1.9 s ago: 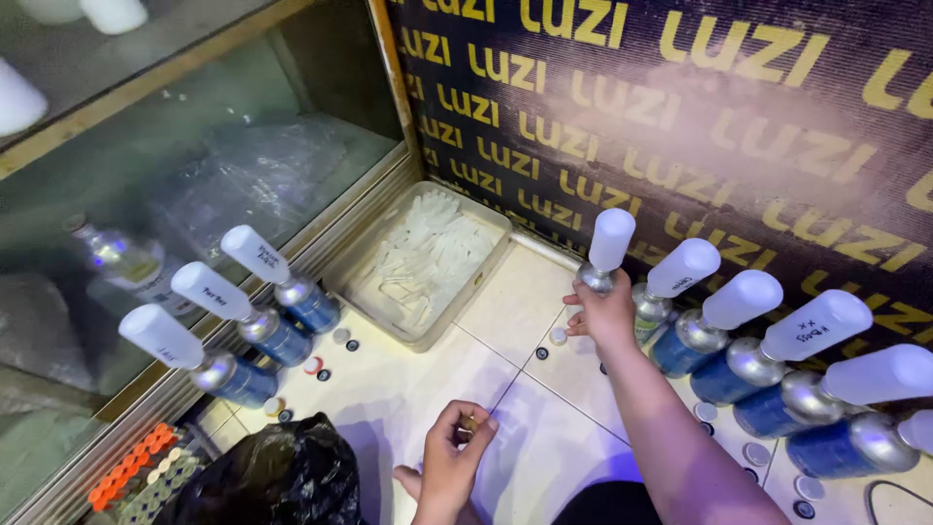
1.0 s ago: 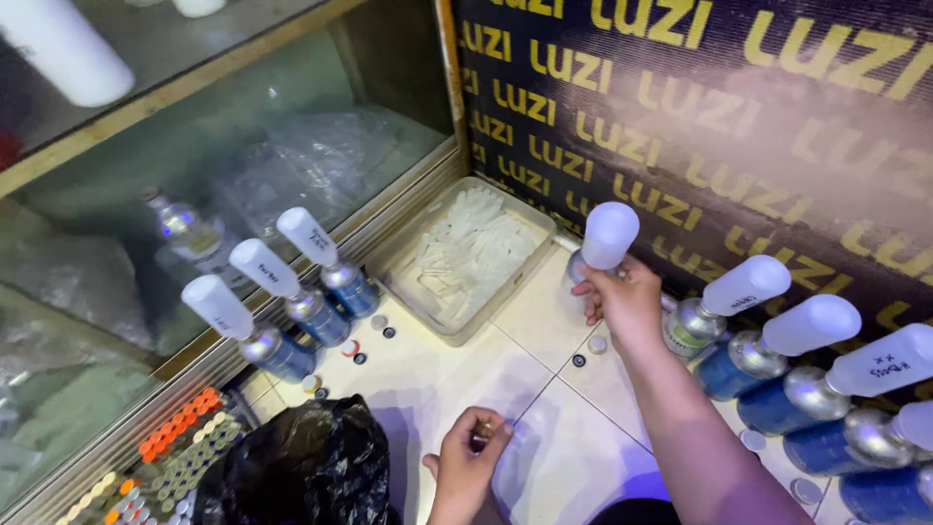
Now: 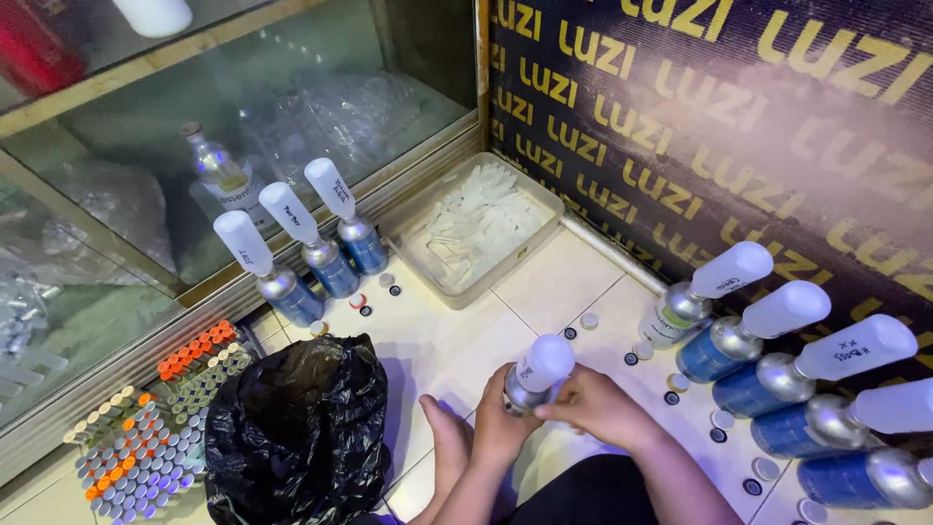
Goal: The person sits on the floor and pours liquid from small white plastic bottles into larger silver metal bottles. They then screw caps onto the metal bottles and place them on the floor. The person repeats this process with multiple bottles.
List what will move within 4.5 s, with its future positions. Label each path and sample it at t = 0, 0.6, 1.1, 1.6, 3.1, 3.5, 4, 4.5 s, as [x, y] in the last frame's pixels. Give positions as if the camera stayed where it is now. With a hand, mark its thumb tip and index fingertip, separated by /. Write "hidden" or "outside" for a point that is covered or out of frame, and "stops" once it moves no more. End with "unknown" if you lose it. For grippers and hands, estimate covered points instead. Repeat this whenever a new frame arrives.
white plastic bottle with handwriting: [544, 365] [553, 371] [577, 359] [579, 360] [588, 361] [595, 360] [600, 358] [613, 352]
left hand: [543, 414]/[517, 365] [543, 426]/[521, 374] stops
right hand: [536, 413]/[561, 415] [532, 389]/[549, 339] [563, 366]/[588, 326] [567, 366]/[593, 327] [578, 362]/[607, 328] [591, 357]/[620, 326] [597, 351]/[634, 321] [628, 336]/[643, 324]

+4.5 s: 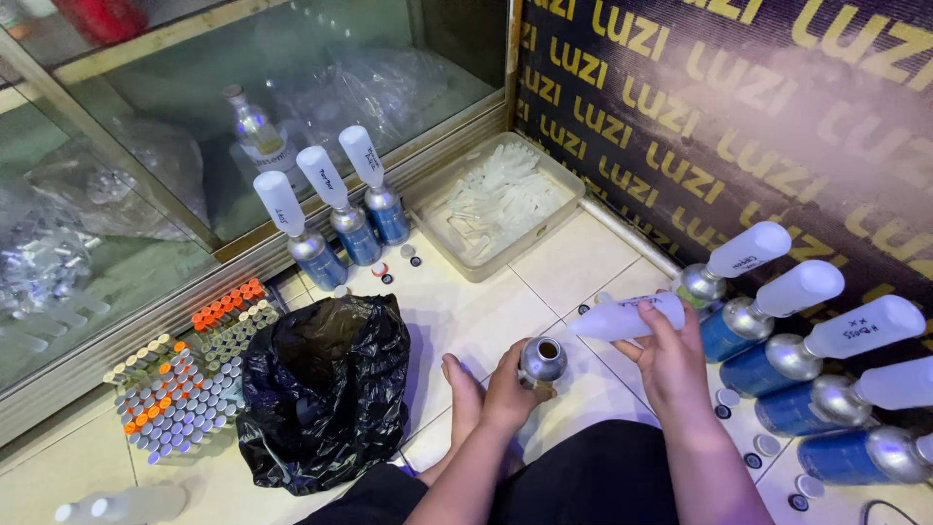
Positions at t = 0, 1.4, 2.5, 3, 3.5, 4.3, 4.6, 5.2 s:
white plastic bottle with handwriting: [630, 316] [466, 340] [476, 356] [479, 357] [505, 364] [504, 382] [506, 387] [501, 393]
small black screw cap: [583, 309] [579, 307] [573, 367] stops
left hand: [556, 393]/[534, 339] [491, 353]/[472, 327] [498, 369]/[480, 343] [501, 370]/[484, 335] [525, 383]/[513, 359] [520, 390]/[498, 370] [526, 387]/[500, 368] [519, 392]/[505, 377]
right hand: [645, 301]/[659, 292] [580, 318]/[574, 306] [574, 376]/[570, 369] [609, 313]/[602, 317] [532, 322]/[528, 325] [517, 355]/[510, 357] [517, 365]/[506, 357] [507, 388]/[507, 359]

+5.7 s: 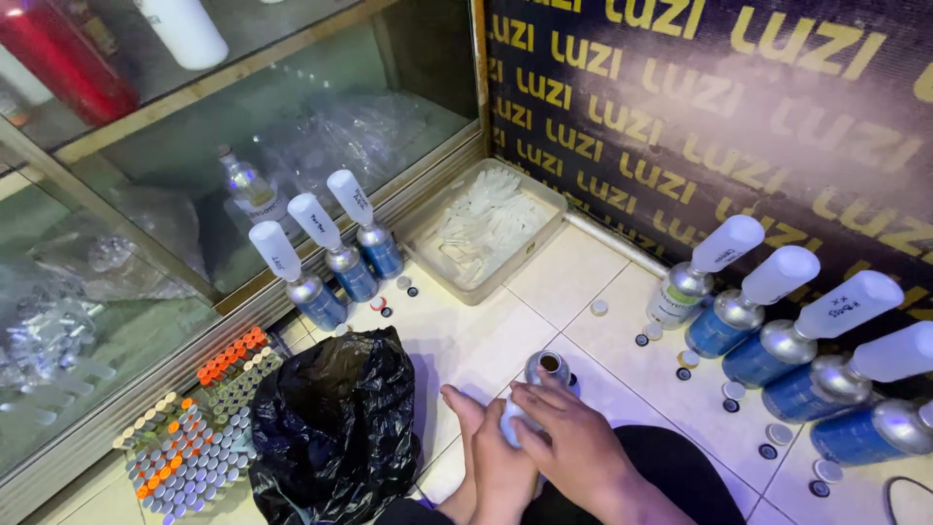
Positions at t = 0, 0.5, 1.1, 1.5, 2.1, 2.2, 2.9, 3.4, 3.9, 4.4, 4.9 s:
white plastic bottle with handwriting: [513, 423] [486, 400] [485, 399] [505, 390] [512, 395] [519, 398] [530, 406] [542, 419] [536, 408] [540, 411] [505, 390]
small black screw cap: [573, 379] [573, 379] [580, 376] [588, 330] [527, 370] [536, 375] [553, 379] [567, 384] [544, 373] [524, 363] [507, 356]
left hand: [535, 423]/[512, 395] [526, 408]/[488, 391] [499, 402]/[476, 372] [530, 402]/[491, 370] [543, 414]/[510, 368] [544, 417]/[515, 371] [556, 421]/[534, 379] [573, 442]/[556, 392] [561, 427]/[541, 376] [552, 440]/[529, 405] [529, 403]/[511, 386]
right hand: [515, 425]/[513, 393] [682, 446]/[661, 428] [578, 391]/[575, 379] [593, 347]/[584, 309] [536, 383]/[517, 364] [543, 385]/[523, 371] [545, 372]/[605, 396] [554, 389]/[555, 381] [540, 363]/[560, 388] [549, 360]/[574, 390] [622, 428]/[617, 428]

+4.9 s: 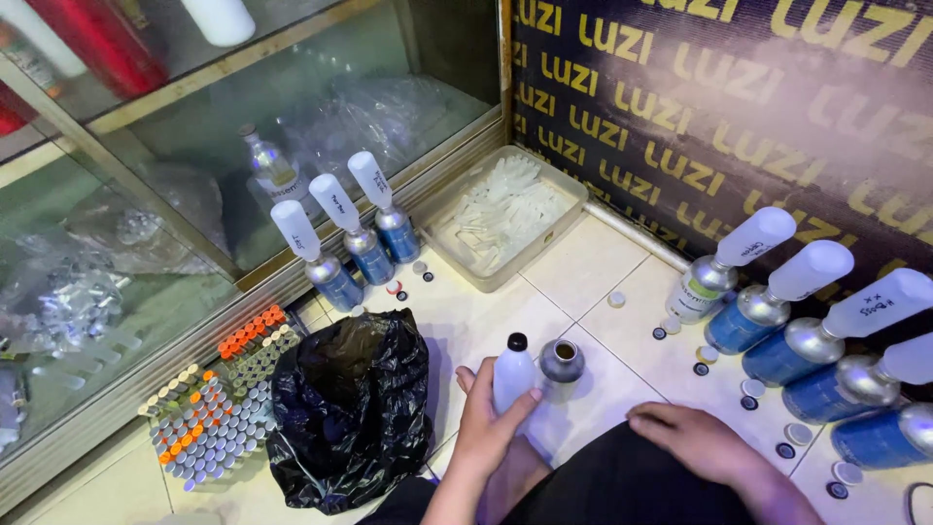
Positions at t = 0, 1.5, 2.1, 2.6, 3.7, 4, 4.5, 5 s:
silver metal bottle with green and white label: [560, 363] [560, 363] [560, 363] [560, 363] [558, 365] [565, 361] [561, 390] [550, 401]
white plastic bottle with handwriting: [513, 379] [339, 424] [371, 445] stops
round whitish stopper cap: [617, 299] [617, 299] [617, 299] [617, 299] [586, 309] [574, 334] [573, 357] [566, 365]
black plastic bag: [350, 410] [333, 440] [344, 460] [302, 459] [319, 429] stops
left hand: [537, 391]/[520, 374] [296, 519]/[304, 471] outside [388, 521]/[366, 457] [589, 395]/[538, 342] [587, 390]/[562, 349] [582, 426]/[559, 375] [569, 439]/[547, 395]
right hand: [631, 421]/[625, 422] [329, 432]/[324, 411] [397, 512]/[391, 496] [681, 481]/[664, 425] [587, 307]/[586, 309] [587, 337]/[576, 327] [589, 364]/[561, 345] [590, 372]/[555, 351]

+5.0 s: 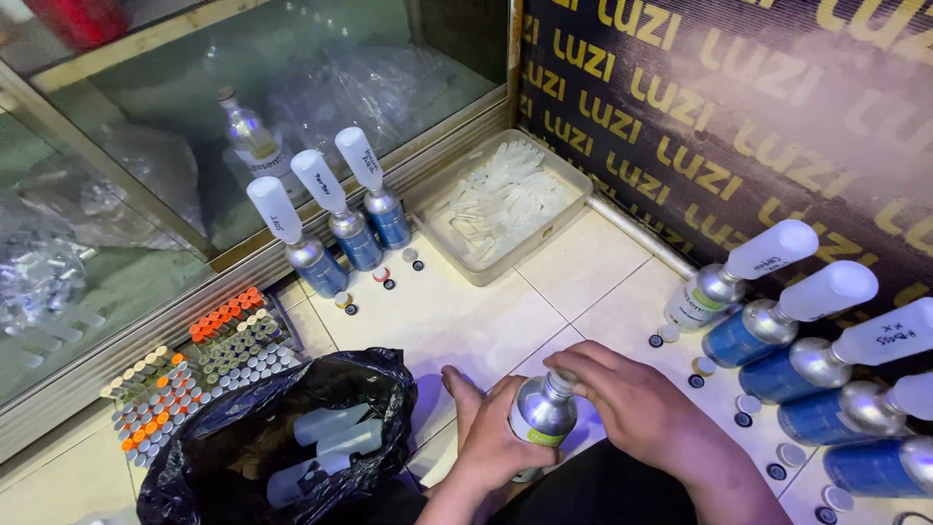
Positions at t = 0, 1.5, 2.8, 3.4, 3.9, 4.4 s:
silver metal bottle with green and white label: [542, 416] [542, 447] [551, 461] stops
round whitish stopper cap: [563, 379] [573, 390] [593, 400] stops
left hand: [559, 456]/[539, 406] [562, 475]/[556, 421] [566, 500]/[572, 435] [583, 491]/[571, 438] [575, 491]/[561, 438] [573, 500]/[571, 432]
right hand: [588, 388]/[551, 362] [561, 385]/[591, 385] [583, 414]/[599, 406] [591, 420]/[608, 414] [593, 429]/[577, 391] [565, 395]/[606, 406]

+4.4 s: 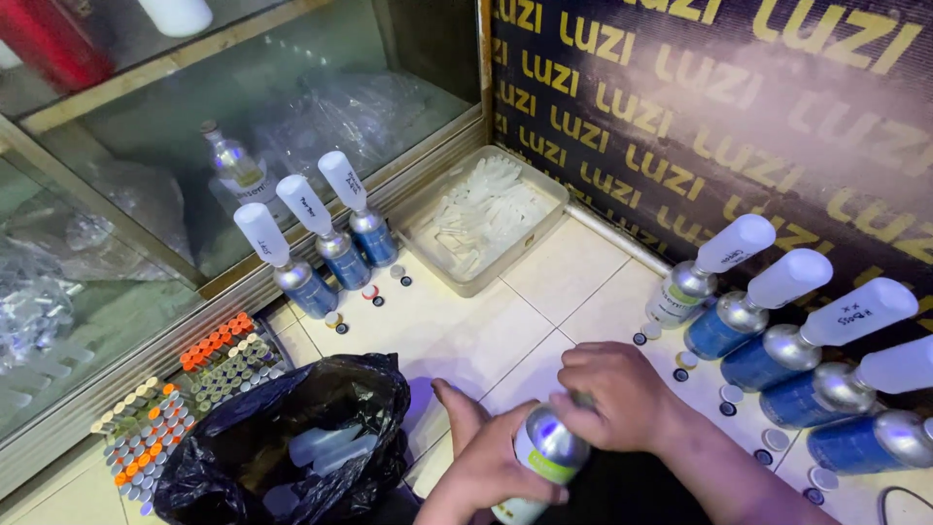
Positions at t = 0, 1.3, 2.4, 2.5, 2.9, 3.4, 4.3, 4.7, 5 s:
silver metal bottle with green and white label: [542, 459] [553, 439] [538, 427] [533, 428] [531, 429] [547, 439] outside outside outside
round whitish stopper cap: [579, 400] hidden [526, 344] [518, 342] [521, 349] [549, 371] outside outside outside
left hand: [564, 498]/[559, 433] [577, 472]/[551, 421] [568, 423]/[533, 378] [557, 421]/[529, 379] [557, 428]/[529, 383] [589, 464]/[543, 400] outside outside outside
right hand: [549, 397]/[589, 405] [560, 382]/[581, 395] [622, 437]/[628, 436] [640, 446]/[635, 433] [664, 453]/[684, 485] [534, 401]/[537, 375] outside/[335, 511] outside outside

